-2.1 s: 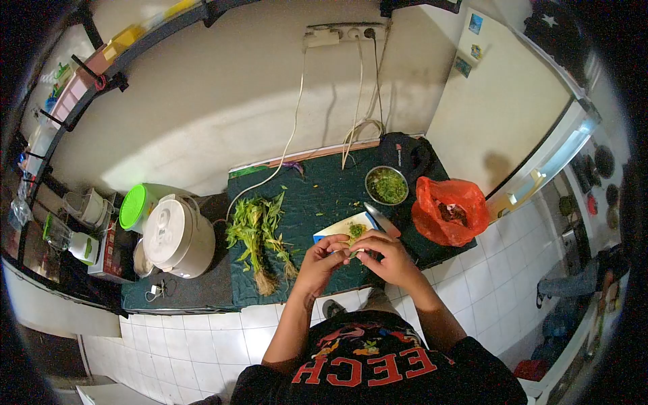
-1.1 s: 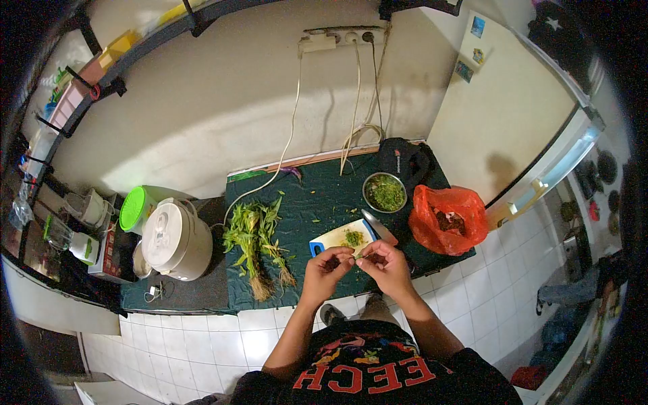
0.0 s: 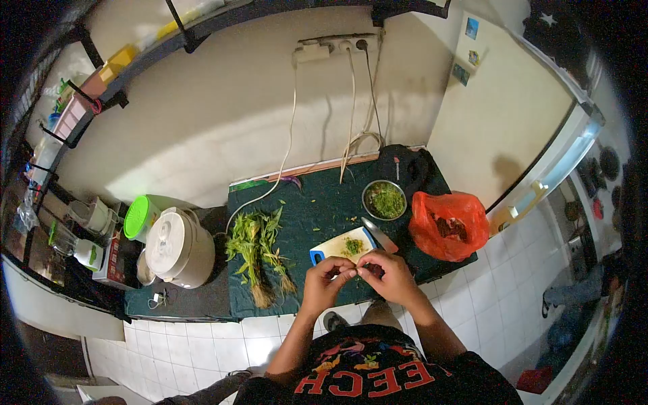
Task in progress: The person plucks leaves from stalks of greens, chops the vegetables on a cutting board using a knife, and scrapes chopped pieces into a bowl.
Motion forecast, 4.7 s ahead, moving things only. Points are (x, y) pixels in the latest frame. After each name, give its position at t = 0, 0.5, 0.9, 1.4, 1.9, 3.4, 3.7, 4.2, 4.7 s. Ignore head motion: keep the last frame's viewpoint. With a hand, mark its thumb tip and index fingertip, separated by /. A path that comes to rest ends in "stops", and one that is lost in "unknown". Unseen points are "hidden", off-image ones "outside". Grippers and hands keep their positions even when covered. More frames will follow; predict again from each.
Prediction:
kitchen knife with black handle: (380, 236) (380, 236) (380, 236) (380, 236) (384, 241) (349, 258) (348, 258) (345, 254) (342, 251)
small wad of green leaves: (356, 268) (356, 261) (358, 255) (358, 255) (328, 262) (340, 254) stops
left hand: (353, 273)/(351, 265) (352, 264)/(351, 258) (353, 258)/(354, 251) (358, 260)/(354, 250) (333, 261)/(332, 263) (342, 263)/(343, 259) (340, 262)/(342, 257) (339, 261)/(339, 260) (338, 264)/(337, 262)
right hand: (362, 271)/(364, 265) (362, 264)/(362, 259) (363, 257)/(365, 253) (362, 252)/(365, 253) (401, 272)/(407, 260) (357, 283)/(363, 281) (354, 285)/(361, 278) (354, 286)/(362, 279) (349, 279)/(357, 270)

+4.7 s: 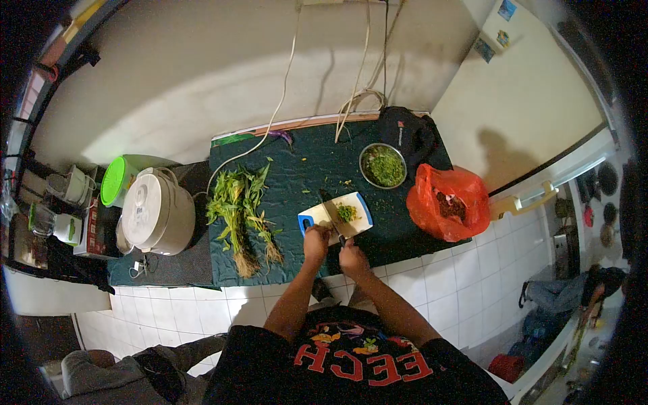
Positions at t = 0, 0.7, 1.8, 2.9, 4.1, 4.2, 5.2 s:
white and blue cutting board: (335, 218) (335, 218) (335, 218) (336, 222) (369, 171) (369, 170) (332, 214)
kitchen knife with black handle: (334, 219) (335, 221) (331, 232) (346, 231) (389, 174) (392, 173) (354, 200)
left hand: (329, 233)/(328, 231) (328, 233)/(321, 221) (320, 238)/(309, 224) (313, 235)/(308, 235) (358, 185)/(347, 185) (357, 186)/(346, 187) (309, 230)/(298, 223)
right hand: (340, 252)/(349, 241) (342, 256)/(349, 249) (339, 260)/(348, 252) (364, 258)/(372, 252) (403, 196)/(408, 196) (405, 193)/(411, 191) (371, 223)/(377, 219)

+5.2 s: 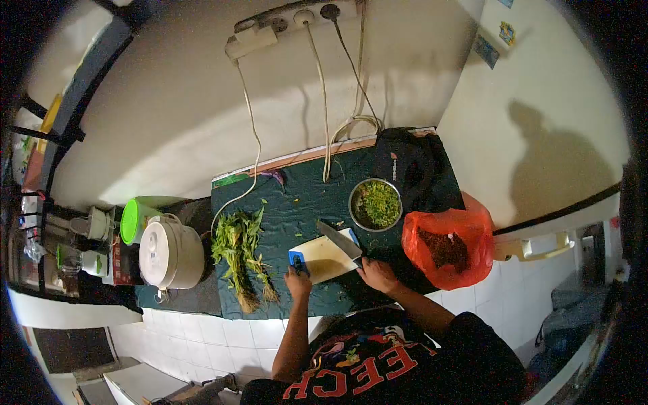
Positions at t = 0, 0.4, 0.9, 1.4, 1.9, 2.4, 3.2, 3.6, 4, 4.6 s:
small bunch of leafy stalks: (256, 258) (256, 258) (256, 258) (256, 258) (253, 251) (264, 249) (264, 248) (261, 247) (261, 246) (268, 244)
left hand: (302, 274)/(292, 266) (303, 262)/(302, 257) (303, 272)/(305, 268) (276, 276)/(274, 274) (270, 287)/(260, 281) (271, 286)/(264, 280) (278, 285)/(271, 287) (273, 279)/(264, 276) (272, 282)/(268, 280) (277, 282)/(274, 276)
right hand: (359, 270)/(367, 265) (352, 276)/(360, 266) (383, 219)/(382, 221) (350, 257)/(353, 257) (326, 286)/(329, 276) (289, 270)/(289, 263) (284, 260)/(287, 259) (280, 261)/(281, 260) (275, 264)/(277, 263) (279, 265)/(283, 263)

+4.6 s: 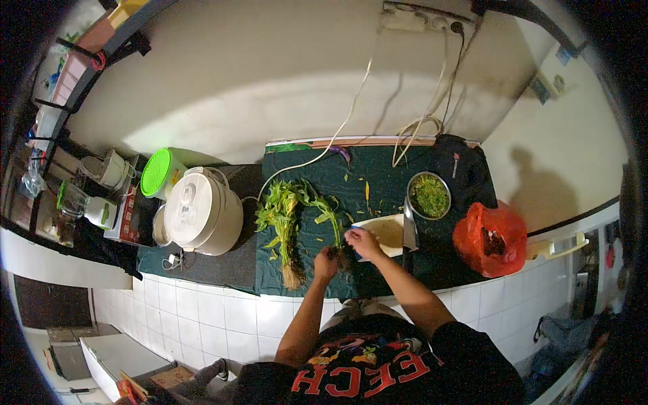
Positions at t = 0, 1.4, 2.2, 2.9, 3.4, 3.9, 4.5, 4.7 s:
kitchen knife with black handle: (409, 231) (409, 231) (409, 231) (409, 231) (409, 231) (411, 233) (405, 243) (399, 245)
small bunch of leafy stalks: (330, 216) (363, 260) (337, 264) (357, 266) (340, 270) (342, 268) (357, 260) (357, 261)
left hand: (339, 255)/(334, 249) (358, 265)/(359, 253) (362, 259)/(364, 249) (380, 234)/(379, 225) (366, 258)/(367, 247) (374, 252)/(371, 244) (391, 249)/(390, 244) (389, 250)/(389, 247)
right hand: (345, 237)/(346, 237) (396, 262)/(398, 258) (376, 212)/(377, 212) (413, 204)/(413, 203) (500, 249)/(500, 244) (403, 263)/(415, 251) (413, 273)/(417, 268) (404, 274)/(409, 271)

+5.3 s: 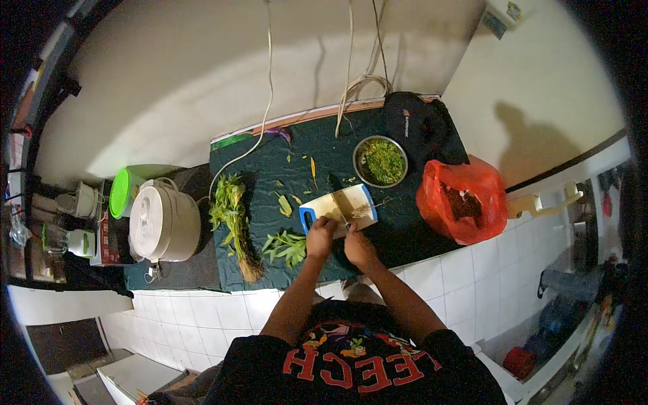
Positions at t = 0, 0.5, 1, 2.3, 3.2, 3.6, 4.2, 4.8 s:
kitchen knife with black handle: (341, 213) (327, 203) (327, 203) (328, 205) (384, 219) stops
small bunch of leafy stalks: (300, 244) (297, 245) (297, 245) (275, 251) stops
single green stalk: hidden hidden hidden hidden (301, 224) (306, 223) (291, 227) (316, 218)
left hand: (333, 228)/(334, 224) (287, 215)/(281, 208) (297, 188)/(296, 185) (306, 230)/(306, 225) (291, 227)/(287, 222) (288, 234)/(289, 234) (287, 232)/(288, 231) (306, 209)/(304, 209)
right hand: (347, 237)/(354, 228) (354, 219)/(354, 213) (440, 227)/(441, 221) (342, 229)/(345, 214) (380, 237)/(383, 226) (324, 224)/(322, 220) (289, 232)/(288, 225) (323, 228)/(326, 225)

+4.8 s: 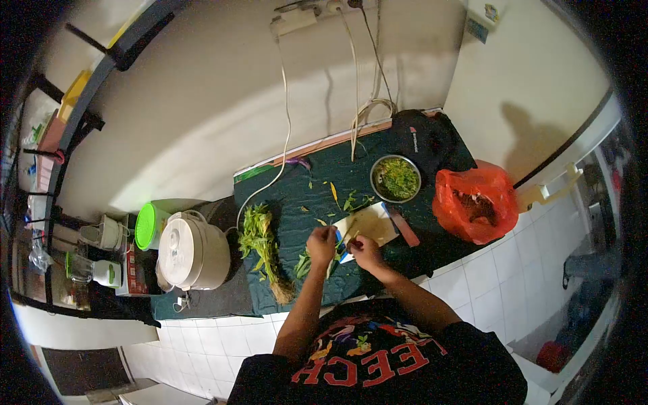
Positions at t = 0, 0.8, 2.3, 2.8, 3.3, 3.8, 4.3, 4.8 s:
small bunch of leafy stalks: (305, 263) (305, 263) (302, 246) stops
single green stalk: (342, 237) (355, 239) (263, 225) (314, 217) (360, 234) (371, 237) (357, 228) (334, 220)
left hand: (333, 229)/(331, 229) (349, 245)/(350, 241) (275, 236)/(269, 230) (317, 235)/(316, 231) (357, 241)/(356, 240) (367, 244)/(367, 243) (352, 238)/(352, 235) (334, 230)/(335, 228)
right hand: (350, 245)/(352, 242) (361, 231)/(361, 231) (333, 246)/(333, 249) (339, 226)/(338, 226) (360, 235)/(359, 230) (371, 240)/(373, 238) (358, 232)/(358, 231) (335, 235)/(338, 231)

